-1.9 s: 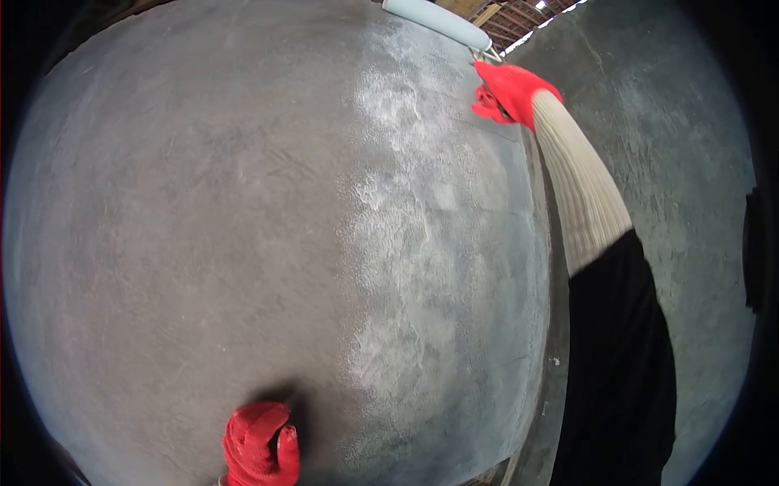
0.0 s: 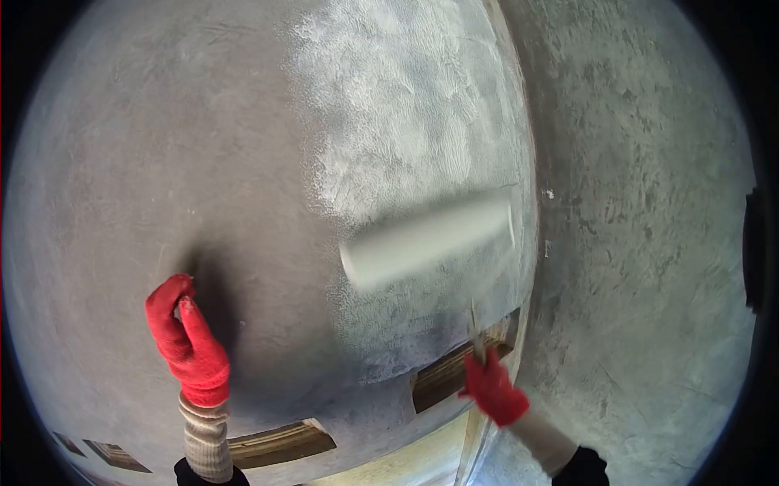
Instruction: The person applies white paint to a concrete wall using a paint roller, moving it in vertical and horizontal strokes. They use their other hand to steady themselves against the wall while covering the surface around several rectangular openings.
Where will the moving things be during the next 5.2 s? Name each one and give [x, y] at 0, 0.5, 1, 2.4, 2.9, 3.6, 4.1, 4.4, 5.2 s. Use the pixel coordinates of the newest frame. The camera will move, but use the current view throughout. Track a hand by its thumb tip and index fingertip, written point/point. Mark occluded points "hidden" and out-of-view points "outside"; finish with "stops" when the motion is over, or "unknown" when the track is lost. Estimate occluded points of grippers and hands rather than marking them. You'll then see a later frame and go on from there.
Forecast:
white paint roller: [428, 239] [398, 184] [404, 234] [423, 198] [380, 201] [410, 257] [415, 311] [425, 367] [420, 319]
left hand: [182, 298]/[181, 276] [176, 296]/[178, 276] [414, 372]/[408, 355] [463, 309]/[478, 327] [469, 313]/[476, 329] [494, 371]/[490, 365] [294, 359]/[318, 359] [213, 352]/[237, 340] [178, 321]/[189, 302]
right hand: [467, 356]/[469, 358] [451, 323]/[456, 328] [456, 370]/[461, 368] [590, 349]/[596, 318] [578, 286]/[582, 239] [479, 386]/[479, 385] [474, 412]/[472, 418] [472, 442]/[473, 448] [463, 415]/[464, 425]

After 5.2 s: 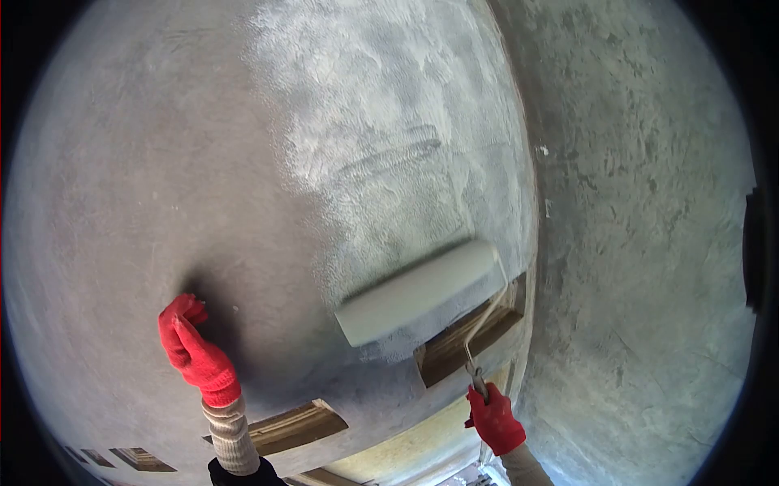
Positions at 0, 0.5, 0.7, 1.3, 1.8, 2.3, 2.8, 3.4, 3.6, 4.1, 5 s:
white paint roller: [420, 289] [427, 290] [367, 98] [412, 182] outside outside hidden hidden hidden hidden hidden
left hand: [175, 313]/[185, 294] [161, 322]/[174, 302] [163, 324]/[172, 303] [165, 329]/[167, 312] [171, 328]/[168, 312] [175, 328]/[167, 311] [180, 329]/[173, 313] [181, 327]/[171, 310] [173, 331]/[163, 313] [176, 329]/[165, 313] [180, 325]/[176, 312]
right hand: [470, 387]/[472, 397] [463, 385]/[463, 390] [451, 259]/[455, 270] [463, 319]/[468, 324] outside/[361, 14] outside outside unknown

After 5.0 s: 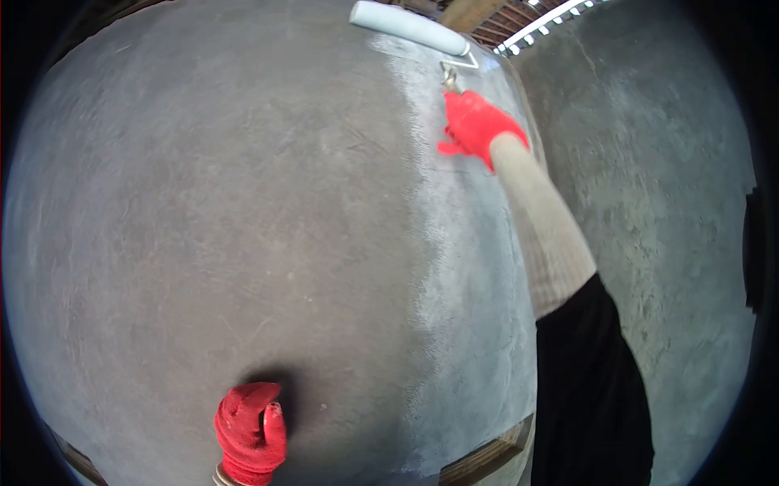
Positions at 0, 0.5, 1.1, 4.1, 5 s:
white paint roller: [411, 27] [436, 49] [515, 57] hidden [481, 45]
left hand: [272, 403]/[273, 390] [272, 399]/[274, 386] [272, 400]/[270, 383] [255, 398]/[248, 379] [288, 401]/[281, 383]
right hand: [438, 102]/[451, 111] [479, 139]/[479, 154] [541, 115]/[535, 115] [521, 184]/[522, 197] [512, 80]/[513, 94]

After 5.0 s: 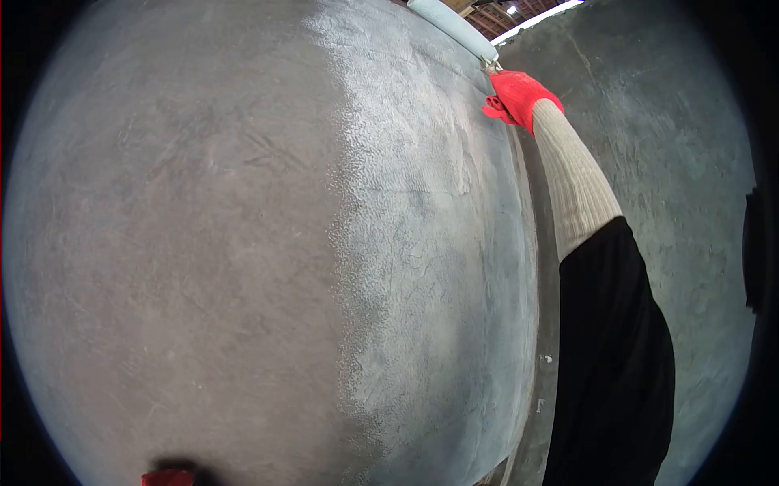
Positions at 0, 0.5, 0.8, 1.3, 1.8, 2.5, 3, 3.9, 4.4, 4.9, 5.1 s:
white paint roller: [454, 27] [450, 26] [448, 24] [466, 45] [488, 87] [500, 306] [501, 278] [456, 458] [460, 480] outside outside
left hand: outside/[187, 473] outside/[186, 471] outside/[182, 469] [194, 485]/[183, 469] [184, 482]/[178, 468] outside/[191, 475] [192, 484]/[185, 467] outside/[190, 476] outside/[189, 479] unknown
right hand: [493, 71]/[492, 90] [498, 59]/[501, 83] [486, 56]/[489, 80] [514, 92]/[514, 97] [557, 150]/[549, 146] [546, 430]/[551, 400] [530, 406]/[535, 378] outside outside outside outside

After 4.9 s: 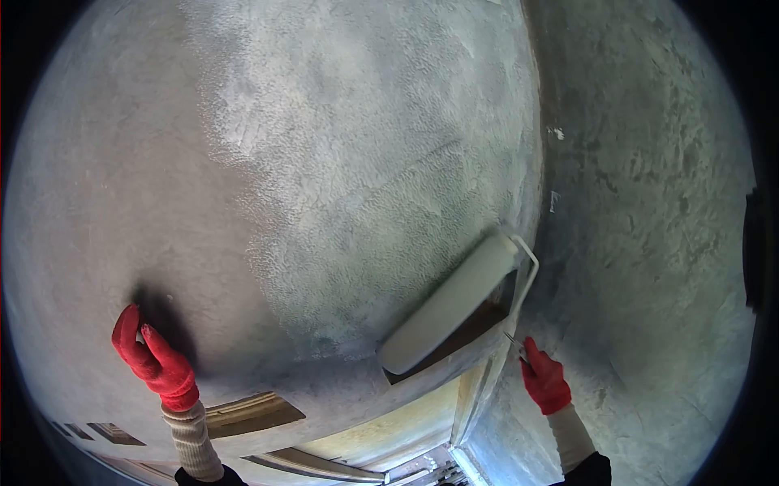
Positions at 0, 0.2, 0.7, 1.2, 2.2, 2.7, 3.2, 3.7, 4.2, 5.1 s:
white paint roller: [452, 304] [459, 306] [442, 300] [290, 147] hidden hidden hidden [100, 20] [290, 314] [318, 339]
right hand: [521, 359]/[526, 337] [533, 355]/[535, 335] [518, 361]/[521, 337] [404, 348]/[423, 299] [149, 29]/outside unknown

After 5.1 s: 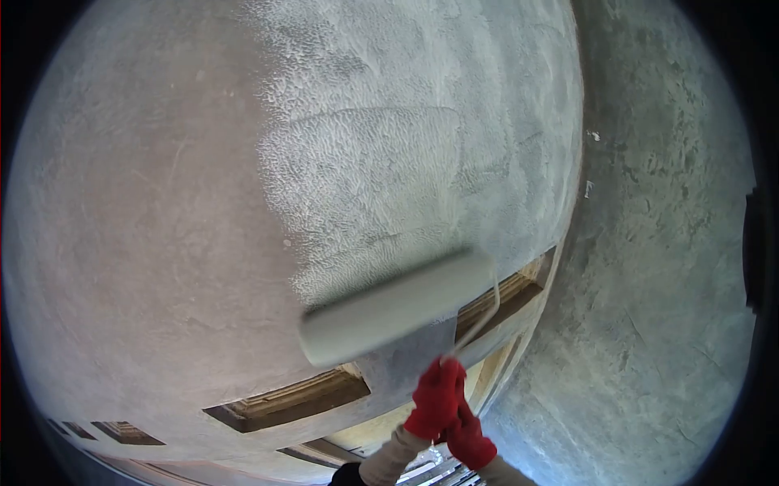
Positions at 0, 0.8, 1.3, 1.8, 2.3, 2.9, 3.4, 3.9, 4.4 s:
white paint roller: [398, 305] [396, 311] [398, 309] [395, 306] [398, 302] [311, 37] [286, 6] hidden outside
left hand: [449, 357]/[460, 372] [449, 361]/[460, 378] [445, 358]/[458, 377] [445, 362]/[458, 383] [447, 359]/[460, 384] [410, 388]/[412, 367] [358, 423]/[366, 399] [319, 441]/[325, 418] [210, 400]/[206, 373]
right hand: [443, 412]/[451, 383] [447, 413]/[452, 385] [443, 415]/[450, 388] [445, 419]/[448, 395] [447, 420]/[449, 403] [472, 290]/[483, 216] [447, 267]/[466, 190] [389, 87]/[420, 14] [396, 269]/[434, 169]

